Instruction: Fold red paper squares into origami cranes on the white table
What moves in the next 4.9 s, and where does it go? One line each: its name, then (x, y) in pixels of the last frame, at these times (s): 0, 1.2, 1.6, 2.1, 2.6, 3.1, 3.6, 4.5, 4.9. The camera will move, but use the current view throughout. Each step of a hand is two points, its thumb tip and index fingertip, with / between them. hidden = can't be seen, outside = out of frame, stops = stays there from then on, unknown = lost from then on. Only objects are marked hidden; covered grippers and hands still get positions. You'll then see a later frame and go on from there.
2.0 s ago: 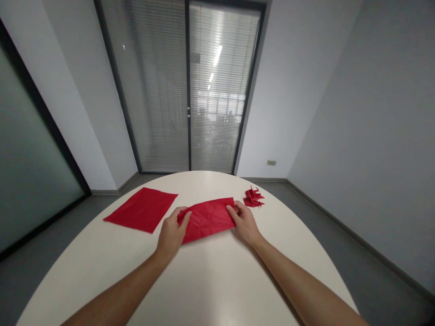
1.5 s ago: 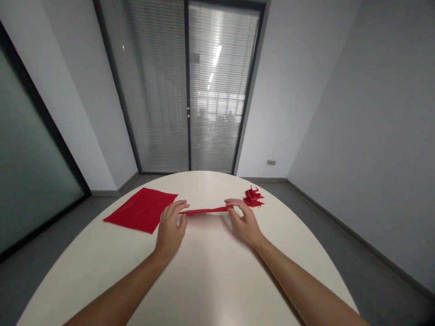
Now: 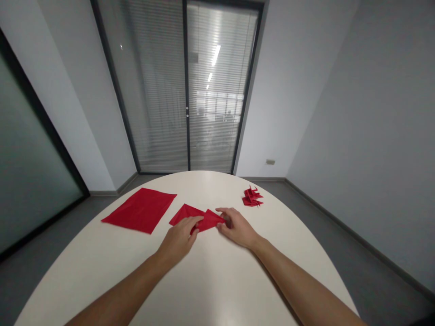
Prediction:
partly folded red paper: (198, 219) (206, 222) (207, 226) (208, 226) (205, 221) (203, 222) (204, 224) (211, 228) (210, 228)
left hand: (195, 229)/(204, 219) (191, 225)/(205, 221) (200, 227)/(205, 223) (200, 225)/(204, 226) (195, 221)/(198, 220) (206, 236)/(210, 234) (206, 247)/(213, 233) (205, 250)/(212, 237) (199, 254)/(208, 242)
right hand: (220, 224)/(216, 213) (226, 214)/(220, 215) (215, 225)/(213, 225) (218, 224)/(217, 224) (228, 214)/(226, 215) (222, 223)/(219, 226) (219, 230)/(213, 226) (221, 240)/(216, 229) (224, 234)/(216, 229)

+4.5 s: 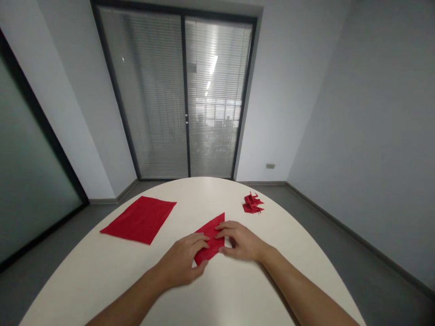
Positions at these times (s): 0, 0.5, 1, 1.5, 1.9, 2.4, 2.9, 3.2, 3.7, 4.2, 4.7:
left hand: (204, 262)/(211, 249) (197, 267)/(207, 254) (200, 269)/(201, 261) (200, 251)/(205, 252) (200, 249)/(202, 239) (190, 234)/(195, 225) (203, 247)/(204, 230) (201, 249)/(206, 229) (201, 253)/(207, 230) (205, 262)/(215, 240) (207, 247)/(200, 228)
right hand: (220, 251)/(214, 240) (223, 245)/(215, 239) (220, 248)/(215, 243) (217, 260)/(214, 242) (217, 244)/(216, 246) (215, 245)/(207, 230) (213, 244)/(206, 240) (210, 259)/(200, 237) (204, 255)/(199, 236) (214, 240)/(217, 222) (211, 245)/(216, 221)

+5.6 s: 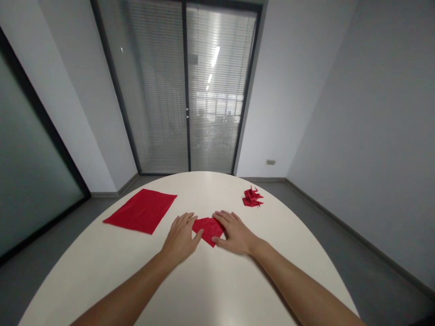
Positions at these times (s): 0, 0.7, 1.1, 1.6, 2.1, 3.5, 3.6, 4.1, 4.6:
left hand: (200, 229)/(198, 217) (208, 238)/(210, 228) (207, 248)/(214, 232) (203, 242)/(215, 230) (203, 235)/(215, 221) (194, 223)/(199, 224) (195, 224)/(200, 226) (196, 227)/(205, 223) (207, 242)/(213, 226)
right hand: (213, 241)/(214, 215) (218, 238)/(215, 245) (219, 242)/(212, 221) (220, 232)/(214, 225) (218, 224)/(217, 214) (222, 234)/(209, 224) (223, 232)/(209, 225) (216, 246)/(205, 231) (214, 234)/(207, 222)

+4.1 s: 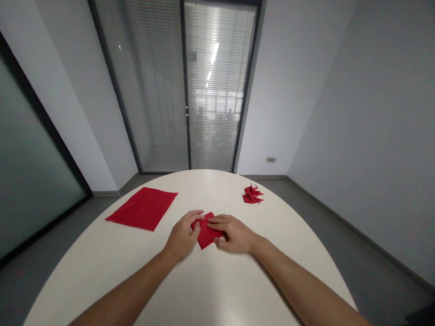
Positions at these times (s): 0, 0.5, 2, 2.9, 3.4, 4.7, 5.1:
left hand: (196, 223)/(205, 219) (207, 238)/(213, 223) (208, 238)/(216, 222) (204, 235)/(209, 220) (199, 231)/(203, 215) (205, 234)/(212, 223) (205, 237)/(212, 228)
right hand: (217, 241)/(205, 227) (214, 230)/(207, 218) (212, 244)/(212, 216) (218, 229)/(216, 212) (216, 235)/(214, 217) (217, 240)/(211, 221) (222, 239)/(214, 225)

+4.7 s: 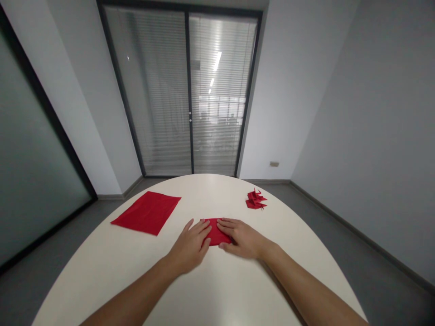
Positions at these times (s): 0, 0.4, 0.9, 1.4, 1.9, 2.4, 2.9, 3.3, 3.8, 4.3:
left hand: (209, 239)/(215, 229) (209, 243)/(215, 234) (209, 240)/(215, 235) (208, 237)/(214, 235) (210, 243)/(217, 241) (210, 246)/(220, 242) (207, 248)/(223, 241) (208, 244)/(219, 236) (209, 245)/(216, 237) (209, 236)/(213, 235)
right hand: (221, 246)/(215, 227) (226, 246)/(218, 231) (228, 240)/(222, 236) (224, 234)/(223, 236) (227, 227)/(225, 231) (224, 231)/(218, 231) (222, 245)/(215, 227) (218, 259)/(213, 224) (223, 247)/(214, 225) (222, 236)/(216, 233)

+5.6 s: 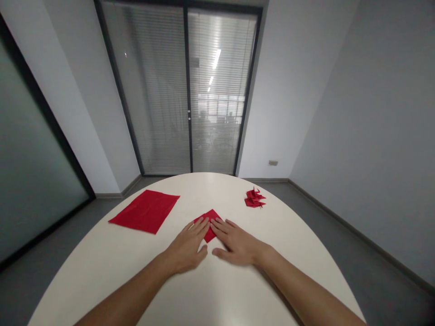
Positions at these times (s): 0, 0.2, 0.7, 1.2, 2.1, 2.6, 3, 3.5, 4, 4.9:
partly folded red paper: (210, 225) (210, 225) (211, 228) (210, 229) (210, 230) (212, 225) (211, 228) (211, 231) (212, 233) (212, 234)
left hand: (205, 247)/(212, 225) (205, 245)/(212, 224) (204, 243)/(214, 225) (205, 231)/(212, 223) (201, 229)/(210, 219) (201, 237)/(213, 232) (205, 233)/(212, 226) (210, 237)/(213, 218) (207, 233)/(210, 225) (201, 231)/(205, 234)
right hand: (214, 254)/(209, 225) (212, 254)/(211, 225) (211, 252)/(211, 224) (206, 262)/(209, 226) (207, 265)/(209, 227) (208, 251)/(212, 223) (212, 240)/(212, 240) (215, 234)/(212, 213) (219, 230)/(213, 218) (218, 225)/(213, 223)

